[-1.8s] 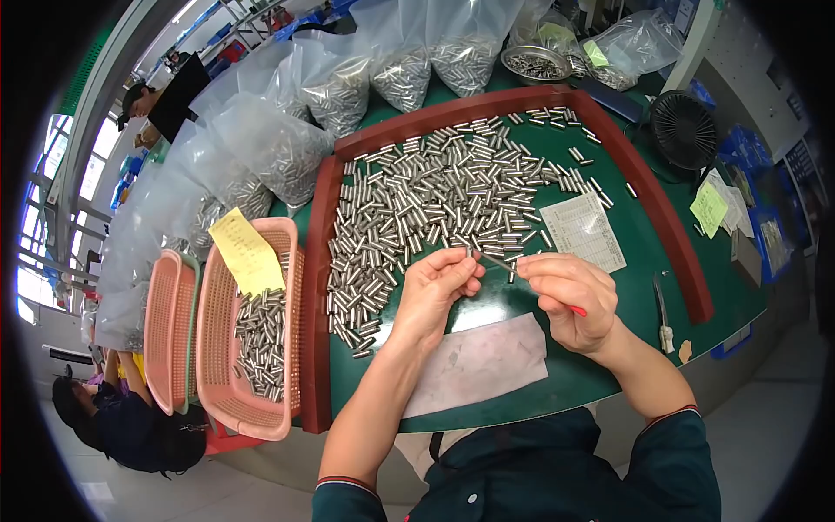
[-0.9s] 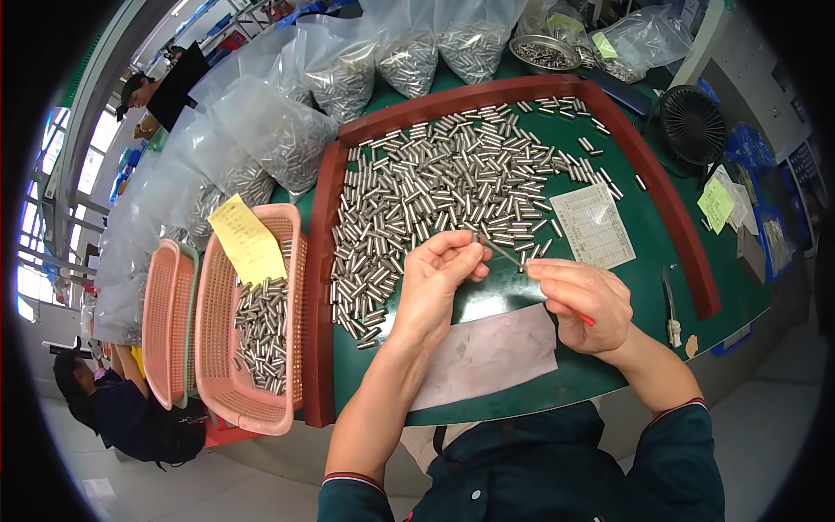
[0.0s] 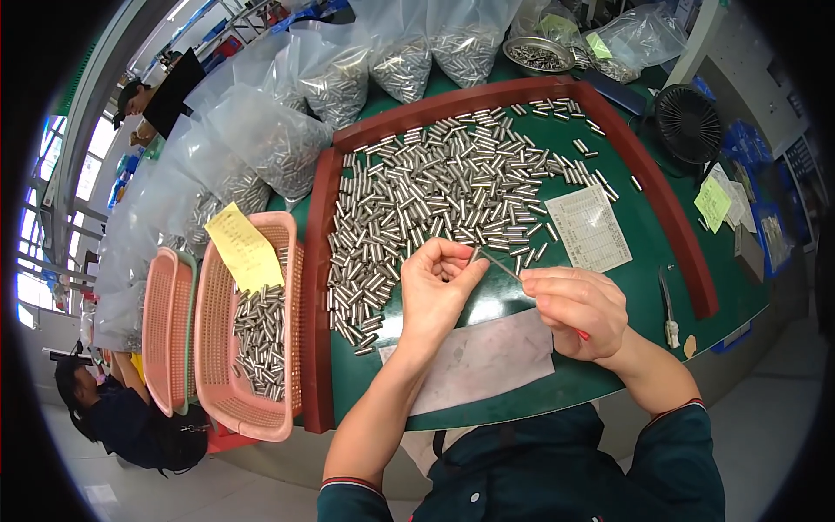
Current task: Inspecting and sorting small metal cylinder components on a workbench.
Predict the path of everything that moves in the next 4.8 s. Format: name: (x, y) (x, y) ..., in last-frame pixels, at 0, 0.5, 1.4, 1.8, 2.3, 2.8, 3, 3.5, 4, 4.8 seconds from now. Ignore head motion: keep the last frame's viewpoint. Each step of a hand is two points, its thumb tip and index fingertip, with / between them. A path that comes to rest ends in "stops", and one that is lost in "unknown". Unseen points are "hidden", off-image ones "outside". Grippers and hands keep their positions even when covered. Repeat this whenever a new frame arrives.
needle file with red handle: (528, 286) (521, 284) (513, 286) (511, 281) (535, 281) (536, 283) (533, 282) (540, 283) (554, 280) (547, 285)
small hollow metal cylinder: (474, 254) (468, 248) (460, 248) (470, 241) (468, 241) (465, 243) (466, 245) (476, 250) (461, 241) (481, 249)
left hand: (481, 262)/(468, 259) (476, 256)/(465, 252) (463, 253)/(452, 250) (463, 249)/(467, 241) (461, 247)/(458, 234) (466, 253)/(462, 238) (466, 254)/(462, 240) (471, 258)/(467, 247) (459, 251)/(456, 240) (473, 253)/(480, 247)
right hand: (526, 311)/(537, 299) (515, 313)/(529, 297) (519, 318)/(525, 313) (520, 319)/(521, 311) (533, 311)/(548, 295) (533, 308)/(544, 296) (532, 307)/(542, 294) (531, 313)/(548, 292) (542, 319)/(562, 291) (540, 321)/(557, 297)

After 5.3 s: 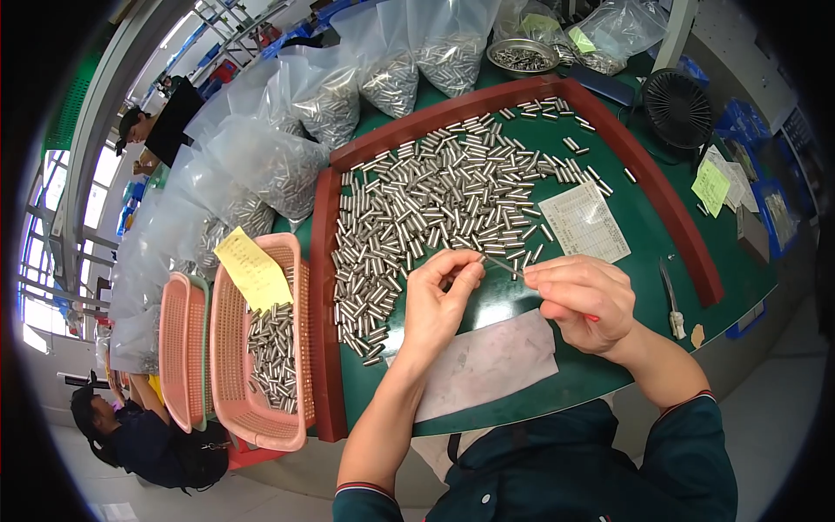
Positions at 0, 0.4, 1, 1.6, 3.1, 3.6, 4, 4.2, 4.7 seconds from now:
needle file with red handle: (532, 281) (540, 300) (532, 285) (522, 304) (535, 283) (536, 285) (534, 295) (544, 290) (532, 282)
small hollow metal cylinder: (479, 260) (468, 252) (476, 256) (455, 247) (464, 256) (431, 343) (414, 402) (406, 430) (428, 446)
left hand: (474, 267)/(477, 260) (463, 259)/(464, 252) (469, 261)/(474, 253) (451, 254)/(453, 248) (464, 264)/(460, 251) (433, 347)/(419, 340) (446, 362)/(435, 359) (402, 429)/(395, 424) (415, 444)/(427, 445)
right hand: (528, 310)/(541, 287) (533, 348)/(544, 318) (524, 319)/(536, 295) (525, 355)/(533, 325) (534, 319)/(548, 296) (529, 304)/(543, 282) (531, 302)/(544, 286) (535, 301)/(546, 284) (567, 293)/(557, 268)

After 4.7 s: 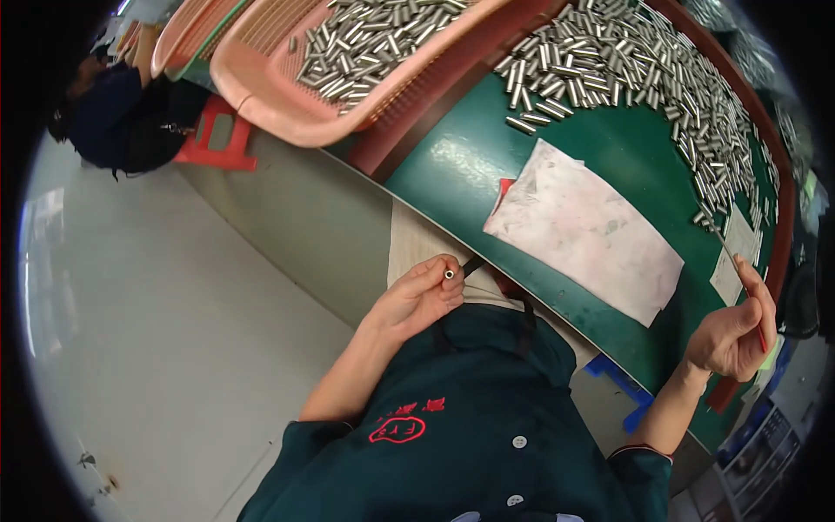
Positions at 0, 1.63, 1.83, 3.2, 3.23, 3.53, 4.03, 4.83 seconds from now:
needle file with red handle: (737, 268) (749, 257) (771, 304) (735, 272) (736, 272) (745, 278) (734, 280) (743, 277)
small hollow metal cylinder: (449, 274) (636, 161) (669, 158) (652, 163) (650, 162) (643, 156) (635, 145) (656, 163)
left hand: (436, 260)/(448, 274) (618, 147)/(630, 148) (658, 145)/(661, 147) (645, 141)/(645, 154) (645, 139)/(644, 154) (637, 125)/(639, 167) (636, 117)/(624, 161) (651, 139)/(650, 146)
right hand: (754, 312)/(758, 286) (779, 292)/(772, 270) (773, 320)/(774, 307) (718, 295)/(736, 285) (719, 296)/(736, 285) (729, 310)/(741, 296) (718, 314)/(729, 300) (731, 303)/(740, 293)

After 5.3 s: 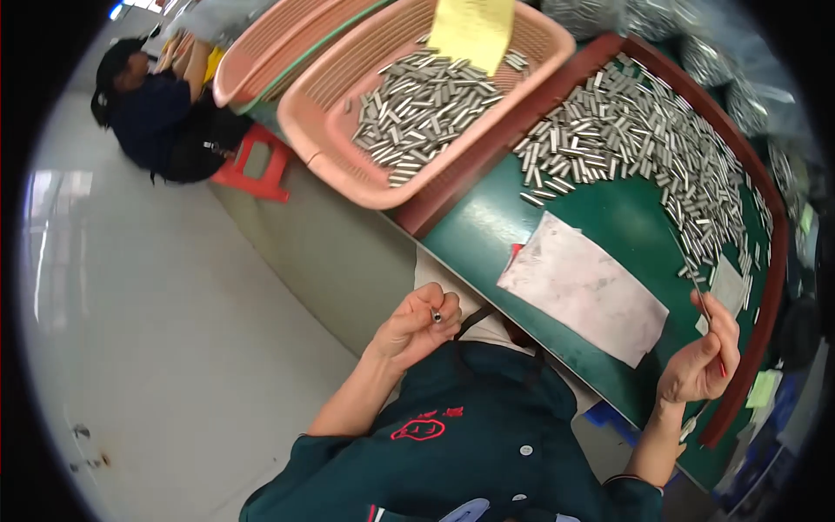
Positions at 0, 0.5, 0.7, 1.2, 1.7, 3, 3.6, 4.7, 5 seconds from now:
needle file with red handle: (698, 290) (695, 285) (698, 285) (693, 304) (685, 328) (680, 363) (721, 338) (700, 325) (692, 319)
small hollow metal cylinder: (436, 316) (432, 312) (436, 311) (439, 311) (565, 302) (591, 294) hidden (475, 345) (460, 328)
left hand: (422, 311)/(423, 313) (420, 310)/(426, 309) (423, 309)/(429, 307) (425, 309)/(433, 308) (551, 301)/(553, 284) (581, 282)/(590, 274) (593, 284)/(596, 283) (460, 321)/(473, 327) (454, 324)/(468, 312)
right hand: (710, 344)/(715, 316) (717, 331)/(715, 306) (718, 328)/(717, 306) unknown

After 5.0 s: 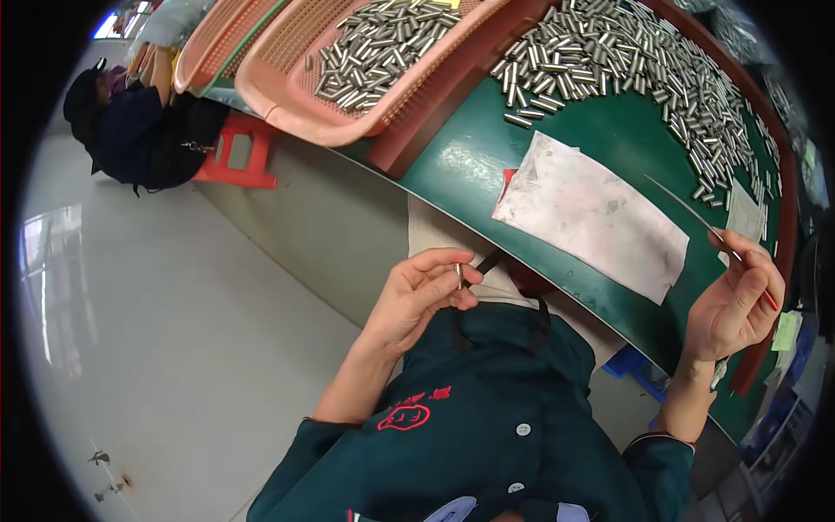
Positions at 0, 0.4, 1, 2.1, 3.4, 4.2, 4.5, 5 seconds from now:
needle file with red handle: (720, 238) (722, 233) (734, 234) (759, 235) (754, 232) (736, 222) stops
small hollow metal cylinder: (459, 275) (459, 270) (548, 210) hidden hidden hidden hidden hidden
small hollow metal cylinder: hidden hidden hidden hidden (680, 128) (674, 141) (676, 144) (681, 147)
left hand: (451, 272)/(466, 257) (451, 269)/(470, 250) (547, 228)/(570, 191) outside (668, 125)/(669, 116) (671, 146)/(667, 135) (674, 150)/(669, 138) (677, 151)/(671, 143)
right hand: (759, 283)/(749, 251) (761, 277)/(752, 247) (761, 265)/(756, 248) (755, 229)/(763, 236) (747, 229)/(758, 234) (720, 233)/(735, 234) (716, 231)/(732, 232) (709, 235)/(734, 231)

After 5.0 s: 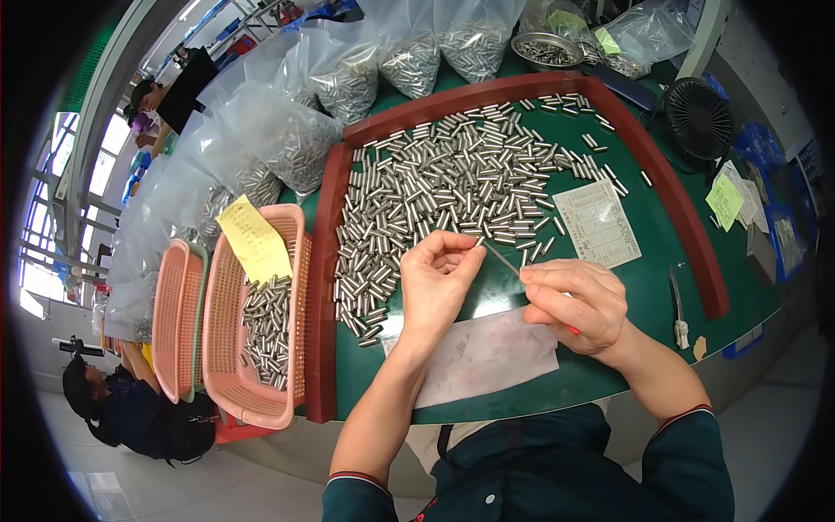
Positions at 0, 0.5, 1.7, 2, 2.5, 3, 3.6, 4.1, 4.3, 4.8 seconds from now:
needle file with red handle: (526, 281) (529, 280) (529, 278) (530, 280) (530, 270) (528, 267) (529, 255) (535, 263) stops
small hollow metal cylinder: (479, 241) (473, 242) (489, 232) (486, 232) (484, 231) (477, 226) (503, 231) (477, 219) (490, 224) (478, 221)
left hand: (477, 250)/(470, 247) (472, 251)/(464, 244) (479, 236)/(487, 237) (474, 235)/(484, 236) (472, 234)/(481, 236) (464, 231)/(473, 227) (488, 237)/(498, 236) (467, 223)/(477, 226) (479, 229)/(487, 233) (465, 227)/(479, 229)
right hand: (514, 315)/(528, 293) (522, 303)/(533, 288) (542, 327)/(552, 294) (542, 328)/(552, 296) (551, 292)/(546, 272) (544, 297)/(546, 278) (556, 282)/(550, 266) (568, 299)/(558, 275) stops

